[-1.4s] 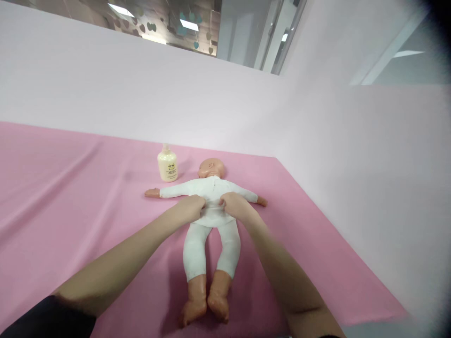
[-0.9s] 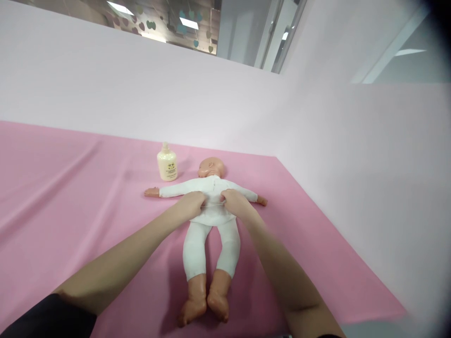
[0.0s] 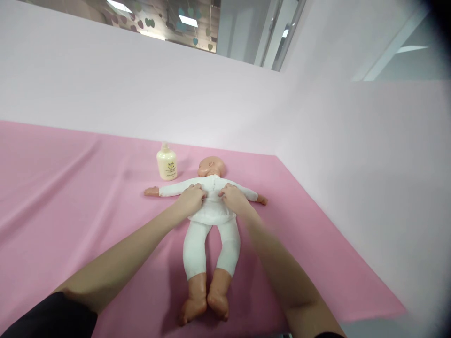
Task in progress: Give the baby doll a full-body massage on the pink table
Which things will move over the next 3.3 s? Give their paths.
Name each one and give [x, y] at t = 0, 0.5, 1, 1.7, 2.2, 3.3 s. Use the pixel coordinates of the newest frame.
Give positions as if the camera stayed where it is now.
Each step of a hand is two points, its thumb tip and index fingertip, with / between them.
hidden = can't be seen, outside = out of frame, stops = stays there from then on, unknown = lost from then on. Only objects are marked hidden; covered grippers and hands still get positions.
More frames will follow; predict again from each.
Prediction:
left hand: [200, 198]/[203, 202] [201, 196]/[204, 195] [203, 194]/[205, 195] [204, 193]/[205, 196] [203, 191]/[205, 194] [202, 189]/[207, 184]
right hand: [225, 196]/[219, 197] [225, 196]/[219, 195] [224, 194]/[218, 190] [222, 192]/[218, 192] [223, 192]/[219, 191] [224, 190]/[219, 184]

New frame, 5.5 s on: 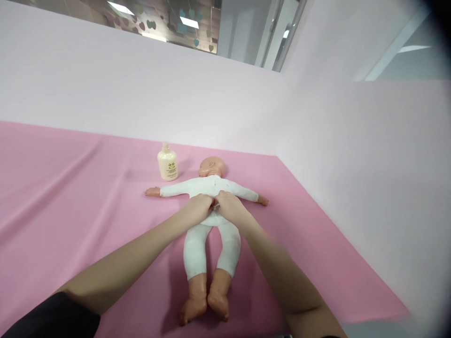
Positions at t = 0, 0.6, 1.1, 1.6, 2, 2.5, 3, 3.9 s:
left hand: [214, 204]/[214, 209] [211, 202]/[212, 203] [212, 200]/[212, 203] [213, 198]/[214, 195] [212, 195]/[214, 197] [210, 194]/[214, 193] [208, 192]/[214, 193] [208, 193]/[213, 188]
right hand: [215, 203]/[213, 206] [220, 200]/[215, 200] [220, 199]/[216, 201] [219, 196]/[214, 193] [218, 194]/[214, 195] [219, 193]/[215, 192] [219, 192]/[214, 192] [220, 191]/[213, 187]

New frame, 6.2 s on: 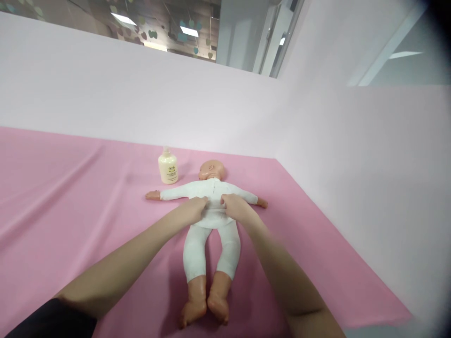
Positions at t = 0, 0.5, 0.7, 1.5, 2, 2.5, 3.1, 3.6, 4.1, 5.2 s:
left hand: [202, 212]/[206, 207] [198, 207]/[203, 208] [196, 206]/[202, 208] [200, 197]/[206, 196] [200, 195]/[205, 195] [200, 192]/[204, 185] [207, 215]/[207, 212] unknown
right hand: [230, 207]/[221, 205] [227, 204]/[221, 204] [228, 203]/[221, 203] [225, 196]/[219, 195] [225, 194]/[220, 194] [225, 192]/[220, 186] [215, 214]/[218, 211] [228, 220]/[224, 213] [231, 210]/[225, 211] [232, 200]/[224, 195]

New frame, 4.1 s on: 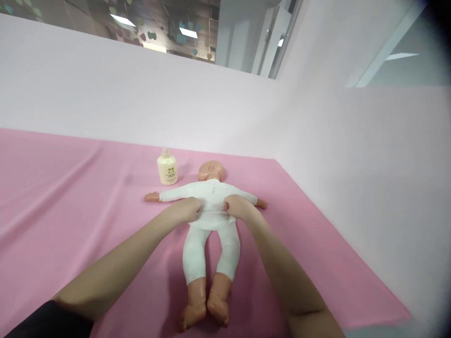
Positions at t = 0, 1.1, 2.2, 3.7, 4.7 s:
left hand: [192, 217]/[195, 217] [192, 203]/[200, 200] [199, 193]/[202, 193] [204, 193]/[206, 185] [197, 192]/[194, 197]
right hand: [231, 211]/[225, 212] [232, 200]/[223, 196] [225, 194]/[222, 192] [227, 196]/[217, 184] [228, 193]/[230, 197]

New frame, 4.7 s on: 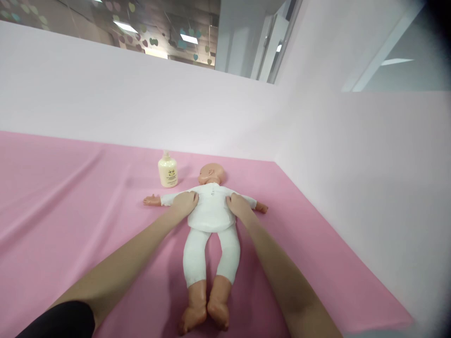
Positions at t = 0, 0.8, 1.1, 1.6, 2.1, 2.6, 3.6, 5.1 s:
left hand: [197, 194]/[194, 200] [196, 194]/[193, 191] [192, 193]/[187, 194] [197, 196]/[196, 190] [202, 198]/[205, 186] [196, 195]/[194, 187] [197, 195]/[196, 189] [198, 200]/[194, 208]
right hand: [228, 196]/[230, 200] [229, 195]/[229, 189] [234, 193]/[235, 194] [223, 195]/[224, 188] [221, 195]/[220, 185] [226, 194]/[225, 187] [219, 198]/[218, 186] [226, 195]/[236, 201]

